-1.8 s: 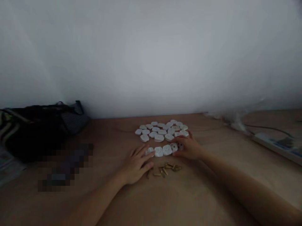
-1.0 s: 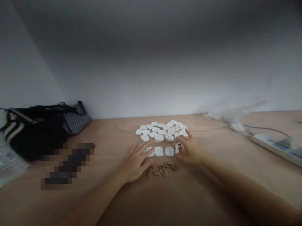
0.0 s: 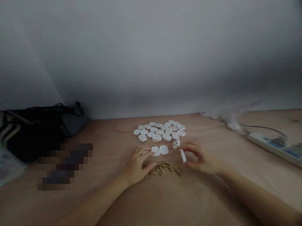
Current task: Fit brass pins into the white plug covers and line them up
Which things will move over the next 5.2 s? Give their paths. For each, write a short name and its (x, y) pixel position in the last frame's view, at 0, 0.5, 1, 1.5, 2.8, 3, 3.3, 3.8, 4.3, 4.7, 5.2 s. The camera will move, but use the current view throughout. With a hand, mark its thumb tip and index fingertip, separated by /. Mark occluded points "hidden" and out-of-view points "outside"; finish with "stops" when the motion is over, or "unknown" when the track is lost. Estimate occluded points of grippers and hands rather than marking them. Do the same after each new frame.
white plug cover: (183, 156) (174, 163) (176, 154) (172, 149) (174, 148) stops
white plug cover: (176, 144) (176, 144) (176, 144) (176, 144) (180, 143) (181, 140) (183, 158) (177, 166) (173, 163) (169, 165) (169, 166)
left hand: (156, 163)/(157, 154) (159, 163)/(160, 158) (161, 165)/(160, 168) (152, 163)/(152, 156) (152, 162)/(153, 153) (152, 162)/(154, 153) (149, 159)/(151, 150) (149, 159)/(150, 149) (160, 165)/(160, 161) (161, 163)/(160, 166) (164, 170)/(164, 167)
right hand: (185, 166)/(177, 150) (178, 174)/(172, 157) (177, 162)/(175, 148) (174, 156)/(173, 142) (179, 147)/(177, 139) (179, 145)/(179, 136) (182, 163)/(180, 154) (182, 173)/(176, 157) (178, 172)/(171, 154) (174, 174)/(168, 157) (173, 175)/(169, 160)

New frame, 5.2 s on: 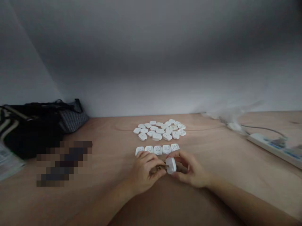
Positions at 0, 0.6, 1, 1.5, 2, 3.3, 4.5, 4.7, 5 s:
white plug cover: (140, 150) (140, 150) (140, 150) (140, 150) (140, 150) (158, 159) (167, 161) stops
white plug cover: (171, 165) (187, 147) (184, 148) (185, 147) stops
pile of brass pins: (166, 168) (166, 168) (166, 168) (166, 168) (162, 167) hidden (157, 167) stops
left hand: (165, 169)/(164, 166) (155, 166)/(155, 165) (157, 175)/(160, 155) (166, 173)/(165, 154) (150, 179)/(154, 156) (158, 166)/(158, 146) (153, 175)/(152, 170) (153, 170)/(152, 172) (151, 160)/(154, 161)
right hand: (174, 175)/(170, 159) (188, 151)/(186, 146) (186, 153)/(181, 144) (179, 162)/(174, 146) (181, 183)/(171, 159) (166, 171)/(163, 155) (168, 174)/(166, 157) stops

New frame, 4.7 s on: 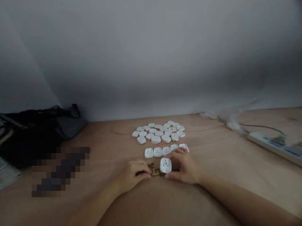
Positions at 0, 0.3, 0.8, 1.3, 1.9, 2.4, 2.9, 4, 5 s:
brass pin: hidden (151, 164) (162, 166) (163, 168) (164, 166) (163, 167) (162, 166) (162, 169) (159, 169)
brass pin: hidden hidden hidden hidden hidden (152, 166) (161, 163) (163, 164) (160, 164)
left hand: (152, 175)/(152, 177) (150, 165)/(153, 165) (160, 169)/(164, 168) (165, 169)/(166, 167) (149, 162)/(152, 162) (150, 165)/(150, 168) (157, 164)/(158, 165) (165, 176)/(162, 159) (165, 180)/(162, 160)
right hand: (168, 178)/(166, 161) (169, 177)/(164, 161) (169, 178)/(164, 162) (167, 180)/(164, 162) (168, 179)/(165, 160) (168, 180)/(165, 161) (167, 178)/(164, 160) (167, 181)/(165, 162) (175, 166)/(174, 168)

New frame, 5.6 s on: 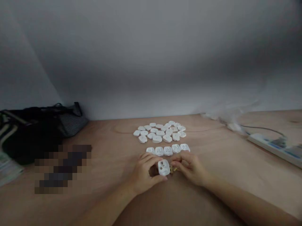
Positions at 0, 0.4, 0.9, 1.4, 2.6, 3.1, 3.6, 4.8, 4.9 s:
white plug cover: (164, 168) (164, 168) (165, 169) (164, 167) (143, 152) stops
white plug cover: (151, 151) (151, 151) (151, 151) (151, 151) (151, 151) (158, 146) (171, 167) (169, 170) (169, 170)
brass pin: (171, 164) (169, 164) (167, 168) (166, 168) hidden hidden hidden hidden hidden
left hand: (168, 180)/(165, 162) (169, 181)/(166, 163) (170, 182)/(166, 163) (170, 179)/(166, 162) (145, 158)/(147, 148) (144, 159)/(145, 148) (153, 165)/(157, 163) (163, 171)/(168, 171) (162, 171)/(168, 173)
right hand: (173, 163)/(172, 165) (172, 167)/(170, 167) (171, 170)/(167, 171) (172, 171)/(165, 159) (152, 160)/(150, 144) (158, 152)/(157, 138) (175, 177)/(169, 161) (171, 184)/(166, 165) (170, 184)/(166, 166)

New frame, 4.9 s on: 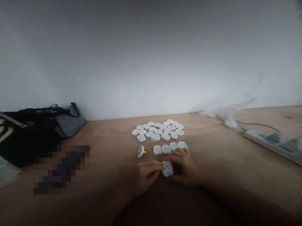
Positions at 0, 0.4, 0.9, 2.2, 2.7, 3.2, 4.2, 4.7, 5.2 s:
left hand: (160, 169)/(166, 170) (159, 172)/(167, 175) (162, 172)/(167, 173) (160, 164)/(163, 166) (163, 165)/(164, 165) (168, 182)/(166, 158) (167, 181)/(165, 161) (167, 180)/(165, 161) (168, 179)/(166, 160)
right hand: (168, 181)/(164, 164) (169, 182)/(163, 164) (168, 184)/(162, 165) (170, 180)/(164, 164) (169, 180)/(163, 162) (168, 182)/(167, 151) (176, 165)/(173, 166) (176, 166)/(173, 167) (174, 172)/(167, 170)

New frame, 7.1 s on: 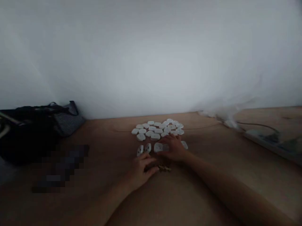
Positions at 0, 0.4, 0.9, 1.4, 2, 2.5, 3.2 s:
white plug cover: (158, 148) (168, 163) (166, 166) (166, 166) (167, 170) (168, 163) (170, 160)
brass pin: hidden (157, 167) (162, 165) (164, 166) (165, 165) (166, 165) (167, 162)
left hand: (158, 168)/(159, 163) (156, 169)/(156, 169) (160, 165)/(163, 164) (159, 168)/(166, 167) (160, 172)/(169, 174) (154, 163)/(163, 161) (156, 163)/(157, 166)
right hand: (159, 155)/(159, 144) (169, 173)/(167, 158) (168, 176)/(164, 161) (168, 177)/(164, 161) (168, 180)/(163, 163) (170, 172)/(167, 155) (172, 169)/(170, 153)

